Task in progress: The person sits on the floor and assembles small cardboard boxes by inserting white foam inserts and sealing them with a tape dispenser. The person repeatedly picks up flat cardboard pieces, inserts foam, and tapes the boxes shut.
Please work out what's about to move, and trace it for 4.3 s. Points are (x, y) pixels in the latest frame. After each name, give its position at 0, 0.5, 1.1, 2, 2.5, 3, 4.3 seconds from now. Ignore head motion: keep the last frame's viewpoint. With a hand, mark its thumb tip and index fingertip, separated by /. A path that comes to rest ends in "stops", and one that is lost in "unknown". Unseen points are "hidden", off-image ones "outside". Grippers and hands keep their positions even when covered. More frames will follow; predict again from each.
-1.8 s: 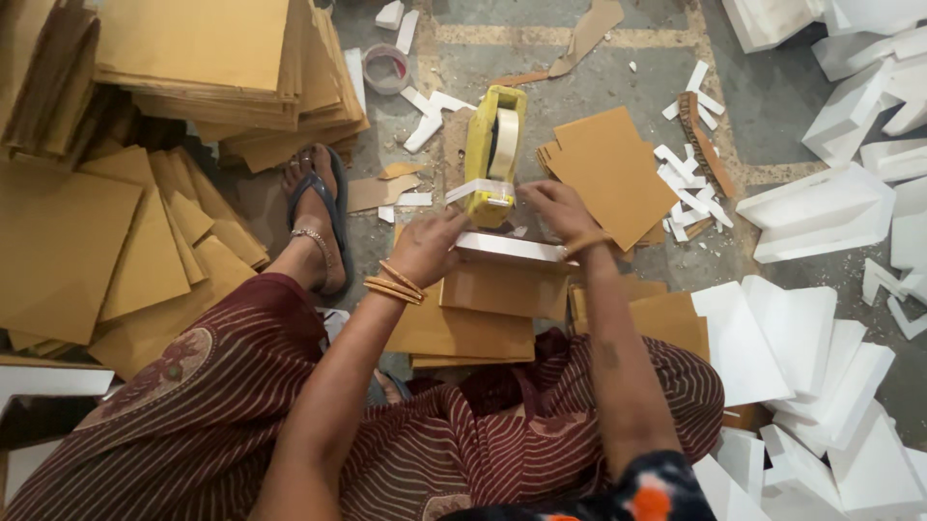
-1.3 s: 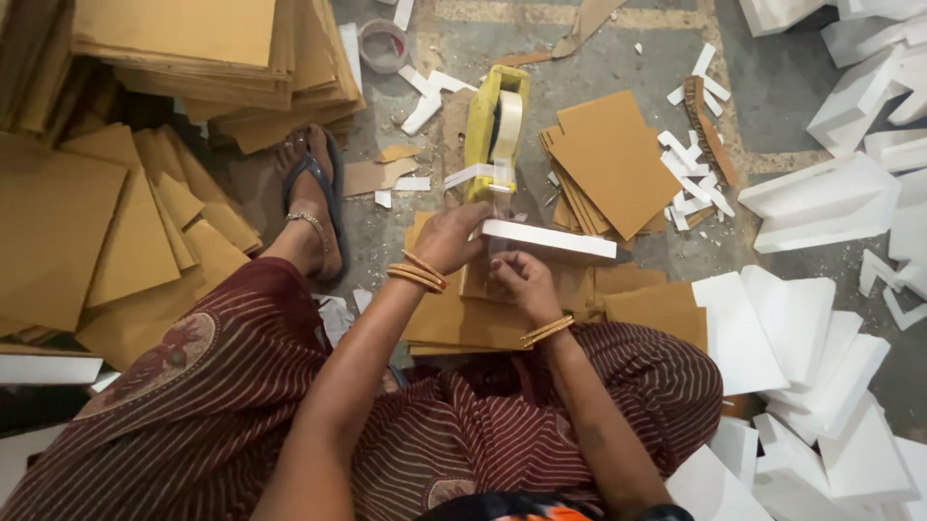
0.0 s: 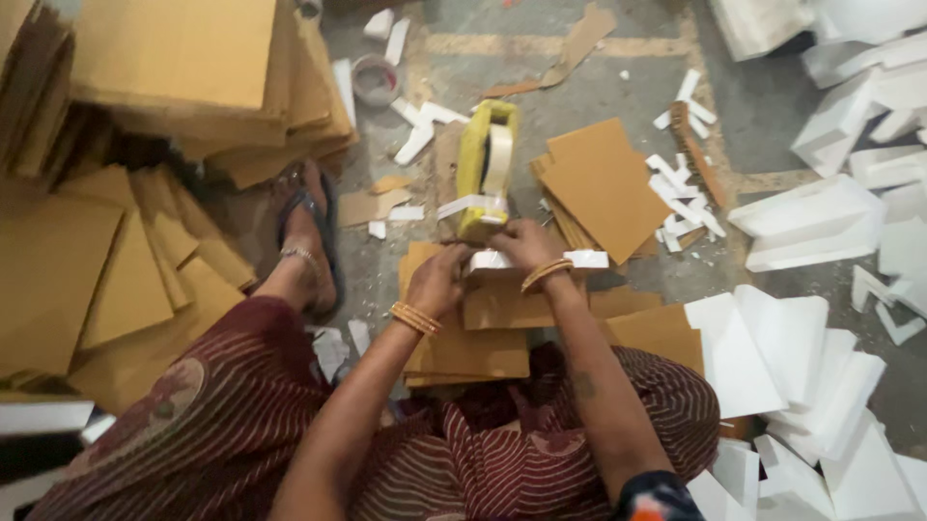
white foam corner clad in brown cardboard: (530, 282) (521, 318) (519, 322) (513, 320) (607, 278) (669, 233) hidden
left hand: (477, 282)/(474, 252) (468, 285)/(478, 268) (468, 288)/(474, 274) (480, 298)/(479, 271) (469, 262)/(463, 245) (457, 281)/(458, 260) (443, 308)/(446, 259)
right hand: (495, 243)/(503, 247) (514, 278)/(522, 274) (517, 319)/(520, 276) (533, 319)/(528, 287) (632, 300)/(641, 291) (669, 279)/(668, 263) (764, 343)/(809, 347)

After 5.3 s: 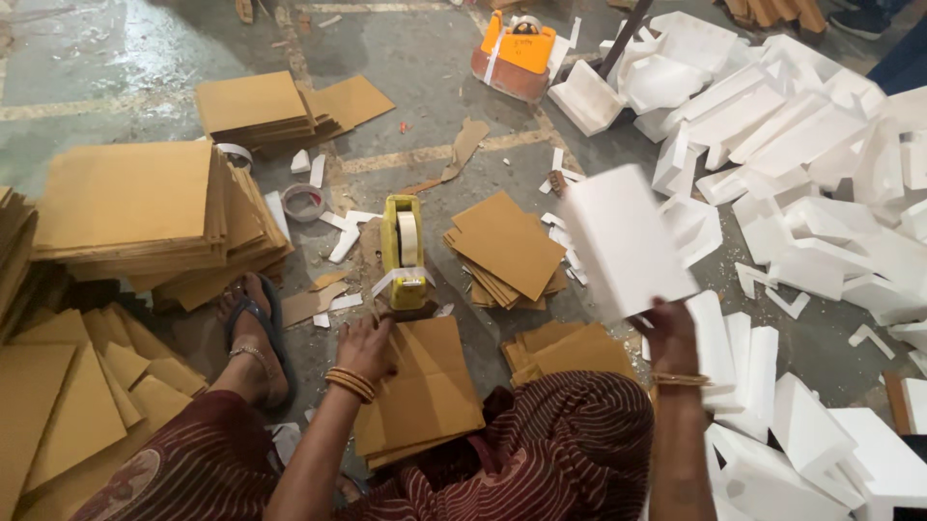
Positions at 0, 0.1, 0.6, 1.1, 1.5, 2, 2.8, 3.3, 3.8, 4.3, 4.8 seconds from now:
white L-shaped foam insert: (627, 242) (571, 250) (418, 384) (554, 280) (415, 385) (414, 380) (421, 374) (407, 376) (422, 380) stops
creased brown cardboard sheet: (420, 384) (420, 384) (420, 384) (420, 384) (420, 384) (420, 384) (409, 425) (407, 335) stops
left hand: (394, 371)/(387, 321) (394, 371)/(386, 321) (371, 342)/(366, 338) (371, 355)/(356, 327) (369, 349)/(356, 330) (424, 355)/(409, 347) (403, 372)/(396, 333) (379, 369)/(366, 345) (419, 373)/(402, 353) stops
right hand: (661, 305)/(659, 296) (592, 326)/(597, 306) (482, 415)/(472, 382) (524, 346)/(532, 329) (453, 396)/(423, 386) (413, 421)/(406, 377) (448, 367)/(462, 342) (449, 364)/(448, 333) (494, 273)/(508, 248) (506, 272)/(522, 228) (519, 268)/(510, 259)

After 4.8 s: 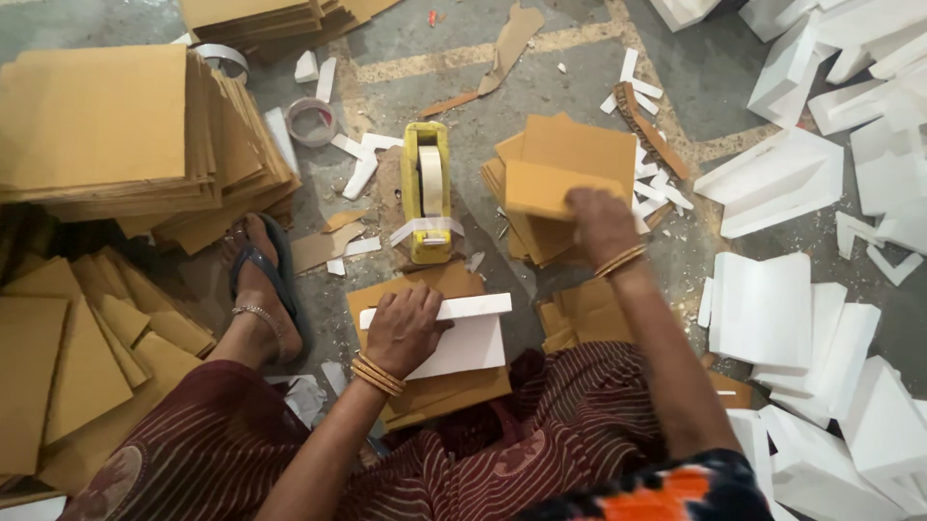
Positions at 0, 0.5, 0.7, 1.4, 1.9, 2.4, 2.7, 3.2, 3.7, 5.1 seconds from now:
white L-shaped foam insert: (456, 329) (456, 325) (456, 323) (458, 307) (456, 310) (450, 306) (435, 302) (438, 296) (413, 287) (421, 279)
small brown cardboard sheet: (565, 188) (564, 170) (543, 210) (430, 353) (449, 351) (442, 350) (431, 345) (433, 339) (427, 327) (430, 326)
creased brown cardboard sheet: (442, 279) (436, 311) (416, 343) (400, 384) (406, 372) (401, 385) (387, 383) (396, 369) (342, 346) (317, 349)
left hand: (450, 328)/(434, 307) (448, 320)/(437, 301) (449, 316)/(439, 295) (460, 325)/(435, 299) (439, 325)/(435, 302) (426, 317)/(431, 286) (377, 323)/(382, 287) (386, 326)/(379, 294) (412, 305)/(397, 274) (399, 298)/(400, 272)
right hand: (582, 211)/(573, 198) (574, 215)/(560, 199) (573, 264)/(559, 233) (432, 382)/(427, 339) (549, 304)/(540, 287) (483, 319)/(495, 289) (481, 317)/(490, 285) (479, 311)/(490, 281) (467, 299)/(453, 267) (481, 292)/(482, 268)

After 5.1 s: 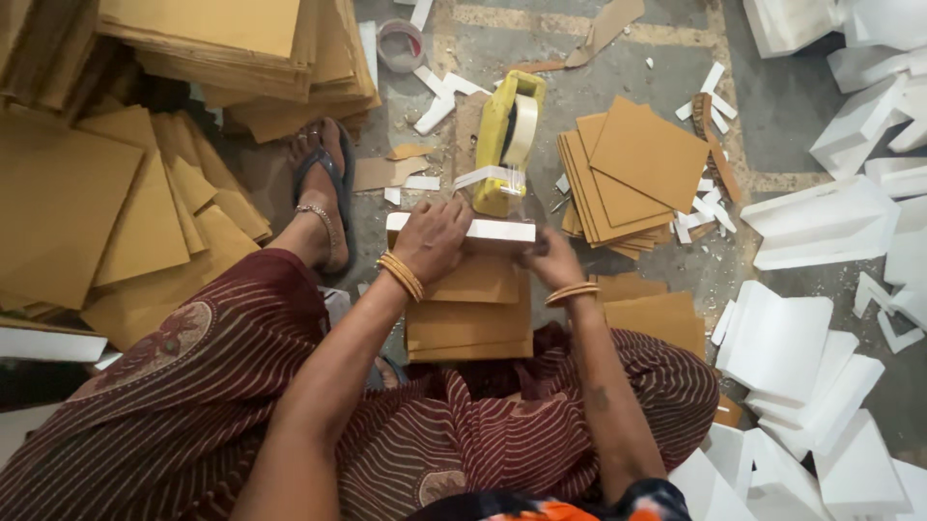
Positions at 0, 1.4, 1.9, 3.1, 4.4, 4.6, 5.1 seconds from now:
white L-shaped foam insert: (475, 230) (505, 238) (507, 238) (523, 236) (518, 248) (559, 219) (468, 220)
small brown cardboard sheet: (471, 276) (494, 278) (497, 280) (511, 278) (520, 296) (548, 283) (475, 264)
left hand: (458, 239)/(465, 214) (460, 228)/(475, 210) (459, 237)/(475, 202) (485, 249)/(490, 225) (478, 259)/(491, 220) (525, 253)/(509, 198) (452, 231)/(464, 203)
right hand: (523, 258)/(527, 237) (542, 266)/(545, 237) (515, 167)/(510, 172) (530, 231)/(537, 235) (522, 266)/(523, 230) (575, 258)/(591, 236) (515, 311)/(518, 298)

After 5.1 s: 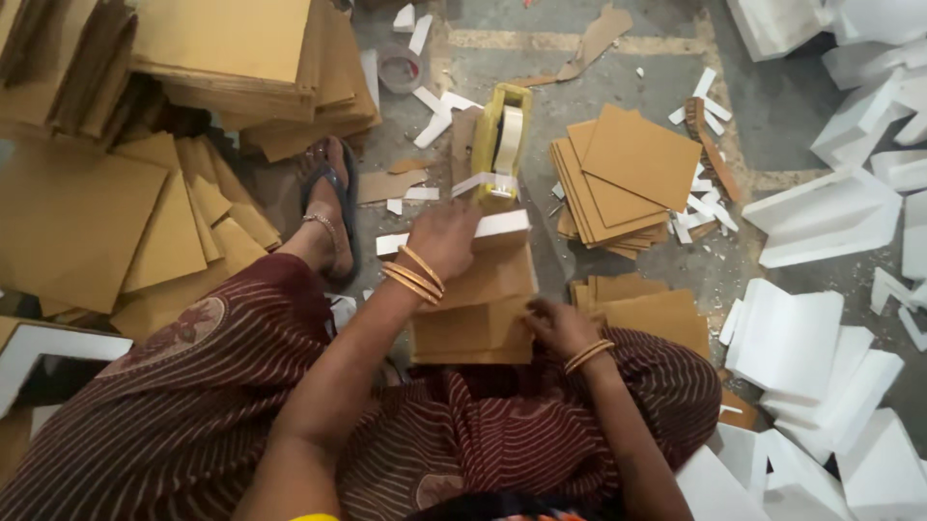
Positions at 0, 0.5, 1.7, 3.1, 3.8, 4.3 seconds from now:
white L-shaped foam insert: (478, 229) (463, 235) (475, 235) (483, 245) (515, 242) (543, 245)
small brown cardboard sheet: (485, 271) (475, 274) (476, 277) (479, 289) (507, 280) (518, 285)
left hand: (462, 239)/(474, 212) (464, 242)/(471, 226) (476, 248)/(480, 225) (477, 253)/(494, 236) (466, 240)/(478, 218) (484, 241)/(490, 221)
right hand: (526, 318)/(530, 305) (511, 173)/(510, 190) (526, 220)/(517, 219) (512, 267)/(512, 242) (528, 182)/(522, 186) (499, 268)/(497, 265)

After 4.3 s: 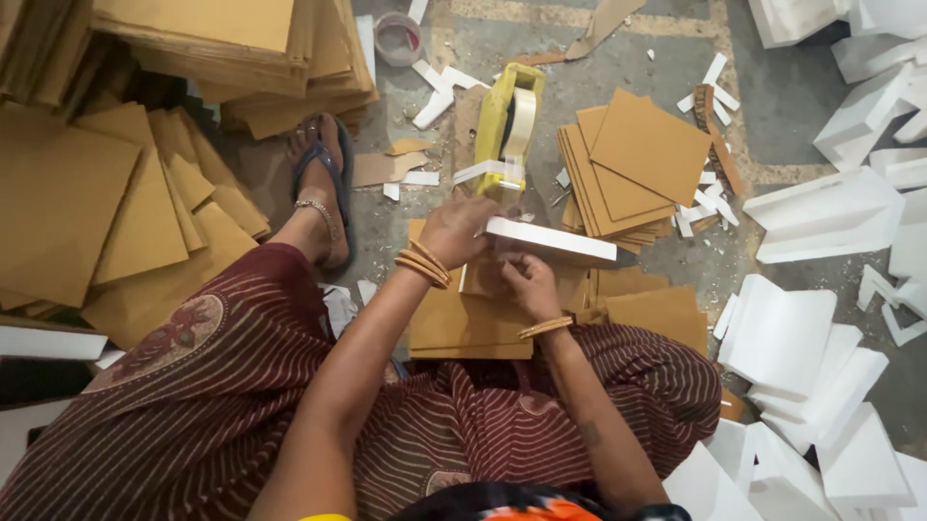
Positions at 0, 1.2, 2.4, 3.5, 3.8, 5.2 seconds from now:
white L-shaped foam insert: (547, 240) (536, 243) (525, 251) (524, 249) (624, 223) hidden
small brown cardboard sheet: (521, 282) (525, 282) (519, 292) (522, 299) (588, 253) hidden
left hand: (487, 237)/(493, 216) (486, 249)/(484, 224) (472, 250)/(490, 226) (490, 266)/(491, 224) (499, 249)/(488, 219) (485, 294)/(481, 235)
right hand: (501, 263)/(498, 259) (504, 213)/(510, 221) (521, 240)/(525, 233) (549, 282)/(546, 245) (629, 267)/(652, 249) (812, 255)/(891, 250)

